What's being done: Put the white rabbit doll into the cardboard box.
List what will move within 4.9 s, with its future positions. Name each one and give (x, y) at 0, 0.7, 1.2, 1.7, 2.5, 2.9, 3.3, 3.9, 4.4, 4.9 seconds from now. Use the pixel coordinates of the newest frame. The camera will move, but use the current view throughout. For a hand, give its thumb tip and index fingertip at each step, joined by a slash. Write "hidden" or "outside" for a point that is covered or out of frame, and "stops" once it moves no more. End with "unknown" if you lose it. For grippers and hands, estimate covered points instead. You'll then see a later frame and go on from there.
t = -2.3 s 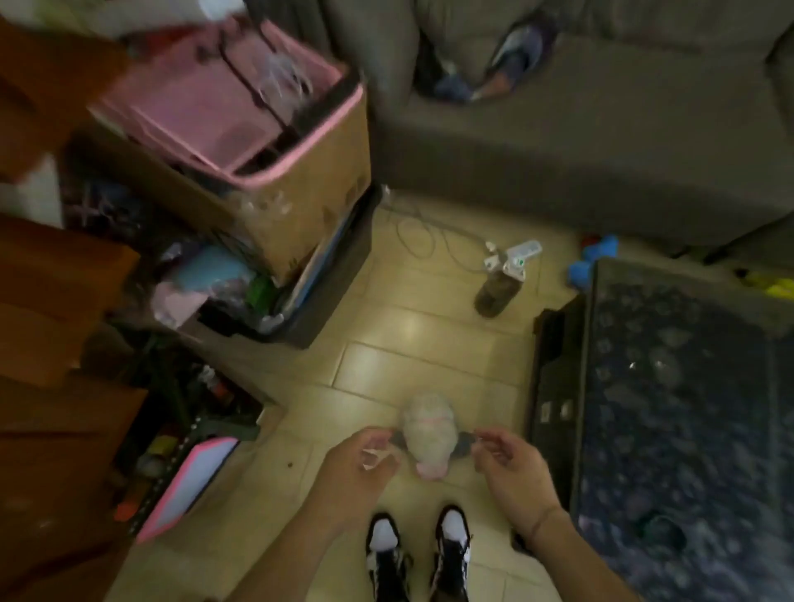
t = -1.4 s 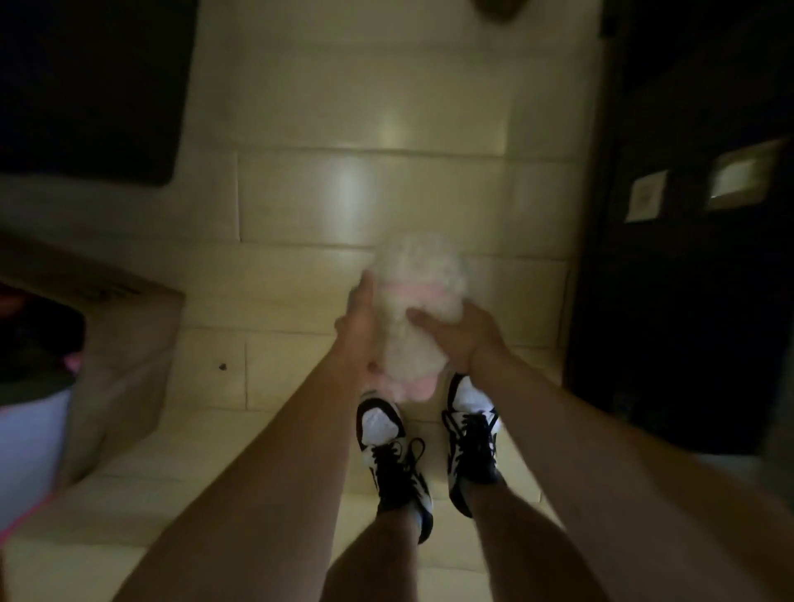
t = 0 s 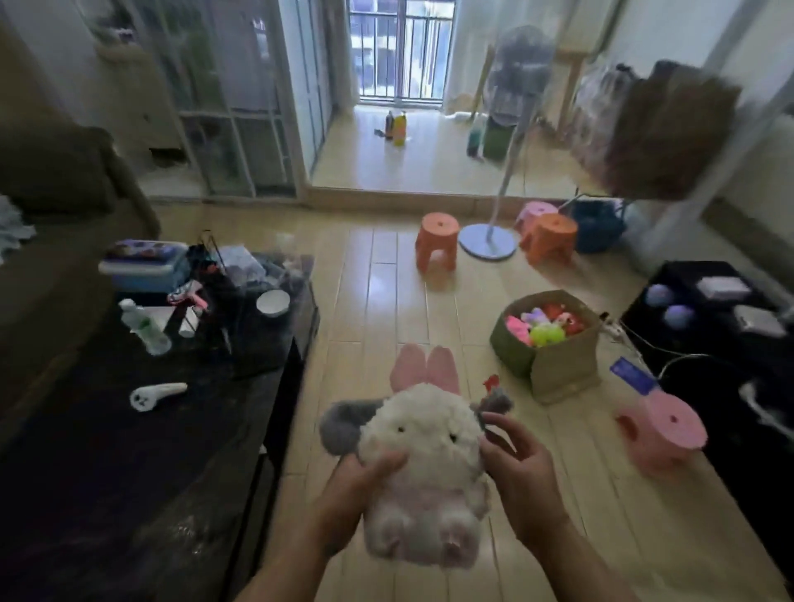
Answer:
white plush rabbit doll: (422, 465) (553, 270) (583, 237) (581, 236) (566, 301) (569, 300) (560, 315) (573, 296) (565, 317) (579, 283)
left hand: (415, 455)/(410, 432) (555, 260)/(549, 271) (585, 232)/(575, 239) (587, 231)/(582, 241) (552, 300)/(551, 296) (558, 316)/(571, 301) (550, 330)/(560, 317) (563, 312)/(576, 301) (557, 333)/(571, 327) (562, 299)/(580, 296)
right hand: (476, 445)/(478, 421) (580, 283)/(591, 281) (606, 248)/(609, 251) (593, 247)/(593, 258) (579, 317)/(591, 323) (563, 306)/(576, 309) (554, 321)/(569, 323) (538, 311)/(559, 315) (516, 343)/(531, 339) (538, 306)/(549, 312)

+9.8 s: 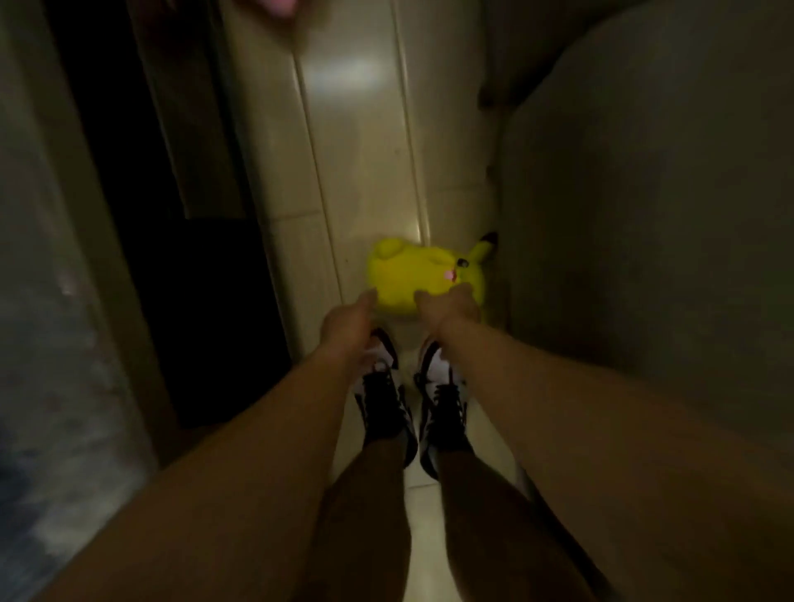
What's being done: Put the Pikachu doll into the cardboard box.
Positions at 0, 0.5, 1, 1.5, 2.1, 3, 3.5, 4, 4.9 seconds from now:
yellow Pikachu doll: (424, 276) (418, 287) hidden hidden hidden hidden hidden hidden outside
left hand: (378, 291)/(384, 314) (418, 330)/(365, 304) unknown
right hand: (414, 292)/(453, 285) (452, 297)/(461, 278) unknown

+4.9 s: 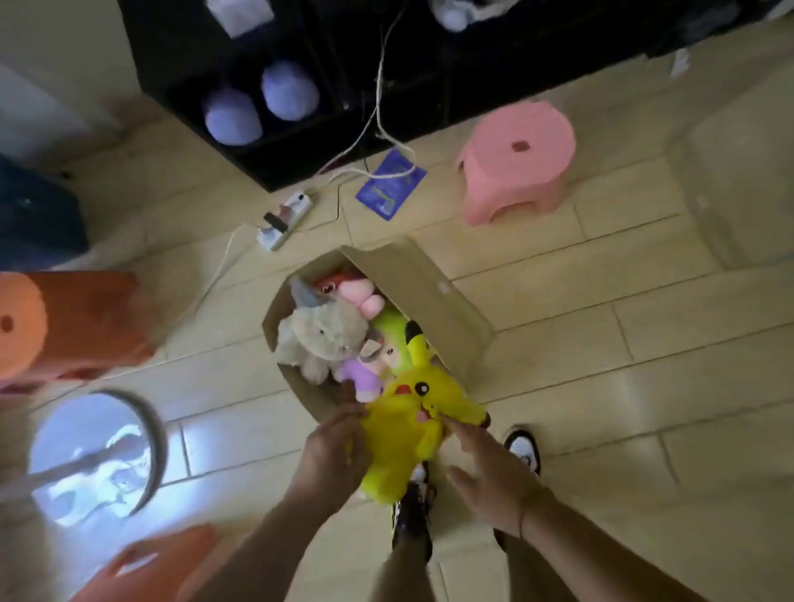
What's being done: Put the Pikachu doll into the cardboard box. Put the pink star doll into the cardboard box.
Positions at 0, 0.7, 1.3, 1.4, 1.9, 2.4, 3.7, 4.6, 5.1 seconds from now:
yellow Pikachu doll: (407, 425) (394, 386) (391, 405) stops
left hand: (358, 450)/(363, 440) (412, 419)/(390, 380) outside unknown
right hand: (444, 463)/(443, 414) (407, 432)/(397, 393) outside unknown

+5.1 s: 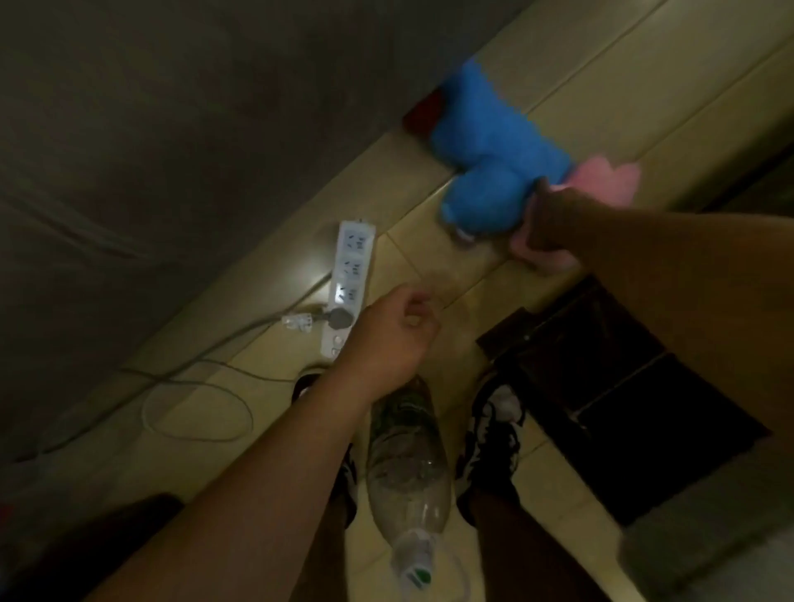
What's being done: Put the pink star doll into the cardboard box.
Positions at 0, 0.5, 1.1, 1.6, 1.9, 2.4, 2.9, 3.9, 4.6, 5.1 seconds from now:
light pink star doll with colored dots: (513, 246) (447, 272) hidden hidden hidden hidden hidden hidden outside outside
left hand: (435, 312)/(435, 293) (404, 288)/(403, 305) unknown

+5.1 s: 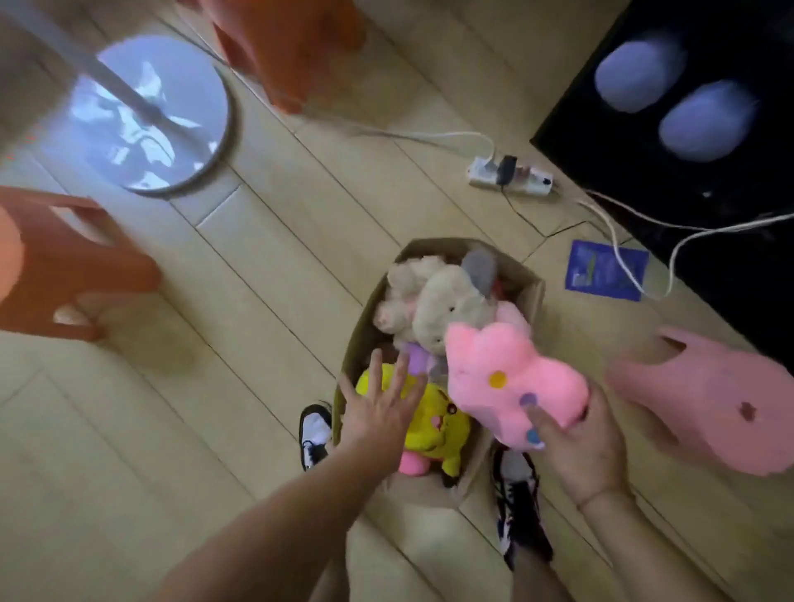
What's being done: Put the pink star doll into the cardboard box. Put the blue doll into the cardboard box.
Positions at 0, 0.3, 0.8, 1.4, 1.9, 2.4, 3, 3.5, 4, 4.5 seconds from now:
white plush rabbit doll: (440, 302) (440, 302) (440, 302) (442, 300) (429, 313) (429, 313) hidden hidden hidden hidden
yellow Pikachu doll: (419, 416) (410, 433) (400, 455) (400, 455) (400, 455) (400, 455) hidden hidden hidden hidden
light pink star doll with colored dots: (511, 382) (419, 352) (419, 368) (427, 376) (410, 391) (410, 391) hidden hidden hidden hidden
left hand: (402, 436)/(423, 367) (386, 459)/(410, 405) (446, 418)/(433, 352) (450, 412)/(441, 346) outside unknown
right hand: (514, 403)/(552, 379) (435, 368)/(452, 343) (456, 362)/(476, 352) (444, 338)/(459, 288) outside unknown

